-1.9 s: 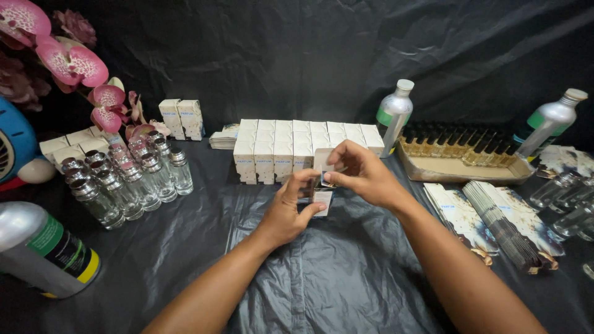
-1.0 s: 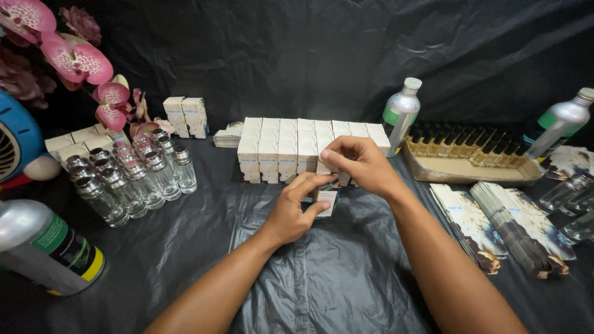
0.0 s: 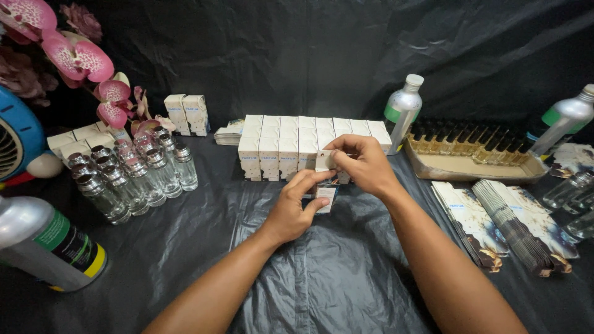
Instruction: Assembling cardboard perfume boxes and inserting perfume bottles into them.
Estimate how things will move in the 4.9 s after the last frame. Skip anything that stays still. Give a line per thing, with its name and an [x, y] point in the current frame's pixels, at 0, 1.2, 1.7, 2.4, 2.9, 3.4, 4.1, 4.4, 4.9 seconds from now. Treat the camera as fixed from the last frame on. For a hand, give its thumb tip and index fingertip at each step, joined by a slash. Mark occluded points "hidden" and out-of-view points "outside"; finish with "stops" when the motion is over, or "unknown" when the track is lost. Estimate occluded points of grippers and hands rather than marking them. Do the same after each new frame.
left hand: [328, 198]/[333, 173] [328, 199]/[334, 174] [328, 199]/[333, 173] [329, 198]/[334, 173] [327, 198]/[333, 173] [327, 197]/[331, 174] [326, 198]/[312, 174] [324, 197]/[310, 174] [337, 209]/[316, 177]
right hand: [329, 153]/[324, 151] [323, 152]/[321, 150] [327, 152]/[322, 150] [322, 153]/[320, 151] [322, 152]/[320, 150] [328, 167]/[325, 156] [326, 182]/[327, 175] [325, 191]/[324, 181] [334, 202]/[324, 175]

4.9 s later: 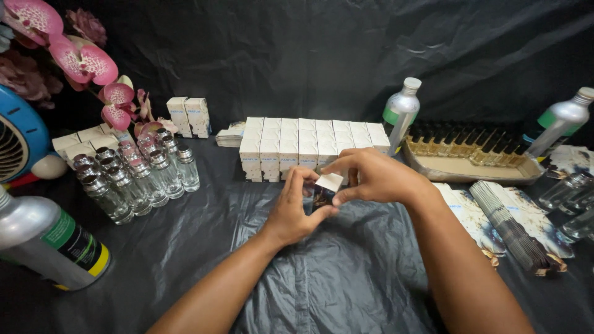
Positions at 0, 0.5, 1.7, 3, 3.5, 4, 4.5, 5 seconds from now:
white printed perfume box: [325, 192] [346, 189] [384, 169] [384, 161] stops
white printed perfume box: [467, 218] [467, 218] [467, 218] [467, 218] [473, 219] [477, 211] [453, 175] [346, 170]
left hand: [336, 210]/[316, 178] [341, 199]/[337, 164] [368, 167]/[372, 151] [446, 208]/[444, 203] [448, 218]/[446, 219] [457, 211]/[456, 204] [473, 183]/[436, 160] [358, 161]/[348, 158]
right hand: [334, 203]/[324, 176] [357, 190]/[349, 172] [382, 175]/[380, 150] [462, 207]/[475, 199] [463, 224]/[478, 208] [479, 197]/[480, 199] [451, 164]/[454, 148] [353, 161]/[363, 128]

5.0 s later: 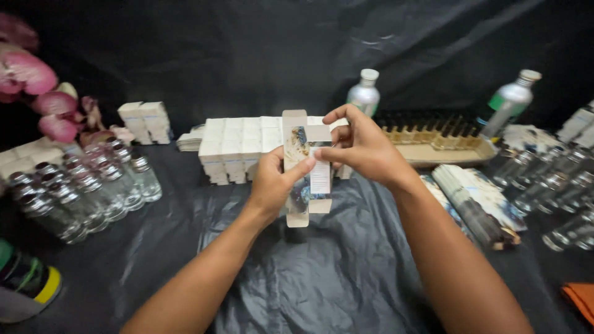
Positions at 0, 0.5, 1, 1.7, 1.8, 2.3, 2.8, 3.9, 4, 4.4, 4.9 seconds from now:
white printed perfume box: [306, 169] [270, 174] [264, 177] [262, 176] [264, 176] [259, 171] [275, 207] [263, 177] [267, 178] [255, 172] [258, 176]
left hand: [320, 158]/[310, 155] [289, 158]/[283, 162] [282, 158]/[280, 159] [283, 157]/[279, 158] [283, 157]/[281, 158] [277, 151]/[272, 151] [295, 189]/[293, 175] [277, 153]/[274, 161] [283, 158]/[279, 166] [269, 149]/[267, 157] [274, 152]/[269, 163]
right hand: [316, 158]/[324, 125] [296, 194]/[302, 181] [292, 184]/[297, 174] [287, 198]/[293, 186] [288, 197]/[296, 186] [284, 190]/[291, 182] [300, 186]/[292, 150] [292, 169]/[295, 171] [295, 158]/[298, 159] [287, 198]/[290, 192] [288, 188]/[293, 184]

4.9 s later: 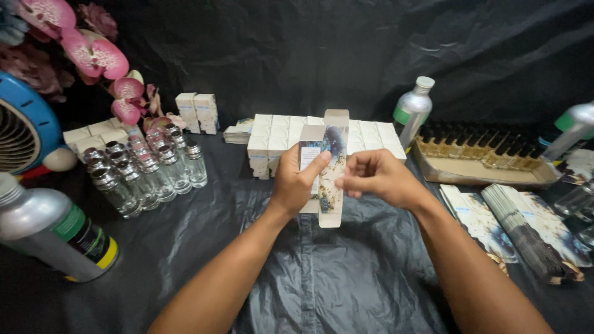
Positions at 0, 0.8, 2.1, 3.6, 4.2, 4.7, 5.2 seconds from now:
white printed perfume box: [324, 169] [322, 168] [328, 178] stops
left hand: [330, 148]/[323, 159] [326, 146]/[323, 156] [336, 189]/[323, 156] stops
right hand: [336, 185]/[341, 182] [337, 188]/[338, 182] [332, 116]/[331, 126] [324, 137]/[323, 135] [328, 137]/[323, 134] [322, 138]/[323, 137] [323, 138]/[322, 136]

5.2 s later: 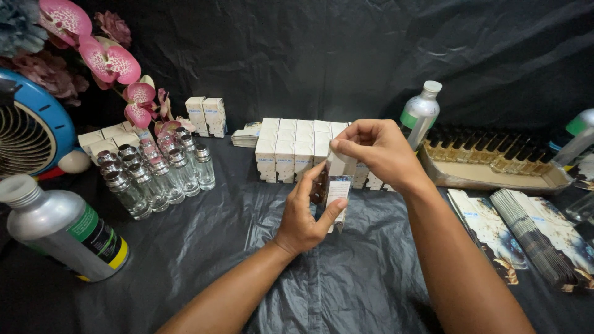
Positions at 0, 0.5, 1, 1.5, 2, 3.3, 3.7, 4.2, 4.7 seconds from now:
right hand: [332, 146]/[331, 143] [337, 146]/[334, 143] [343, 145]/[334, 141] [344, 149]/[336, 146] [349, 128]/[341, 130] [342, 162]/[338, 144] [348, 163]/[339, 124] [338, 164]/[336, 161] [335, 167]/[336, 165]

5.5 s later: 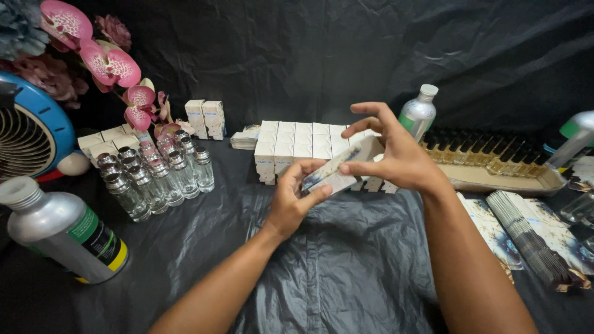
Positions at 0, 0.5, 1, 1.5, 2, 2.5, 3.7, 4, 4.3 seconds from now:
white printed perfume box: [336, 172] [354, 178] [421, 189] [445, 194] [453, 194] [441, 197] [322, 202] [320, 203] [322, 195]
small amber perfume bottle with black cap: [495, 163] [495, 163] [495, 163] [495, 163] [500, 166] [499, 141] hidden hidden hidden
left hand: [335, 189]/[324, 161] [362, 197]/[349, 175] [426, 209]/[411, 187] [451, 208]/[440, 185] [457, 208]/[448, 188] [445, 212]/[436, 190] [331, 209]/[319, 184] [329, 210]/[318, 185] [329, 210]/[308, 172]
right hand: [343, 176]/[352, 109] [362, 192]/[356, 129] [453, 146]/[457, 145] [512, 161]/[505, 151] [514, 170]/[504, 156] [513, 135]/[512, 128] [326, 185]/[322, 182] [319, 182]/[318, 181] [344, 169]/[349, 163]

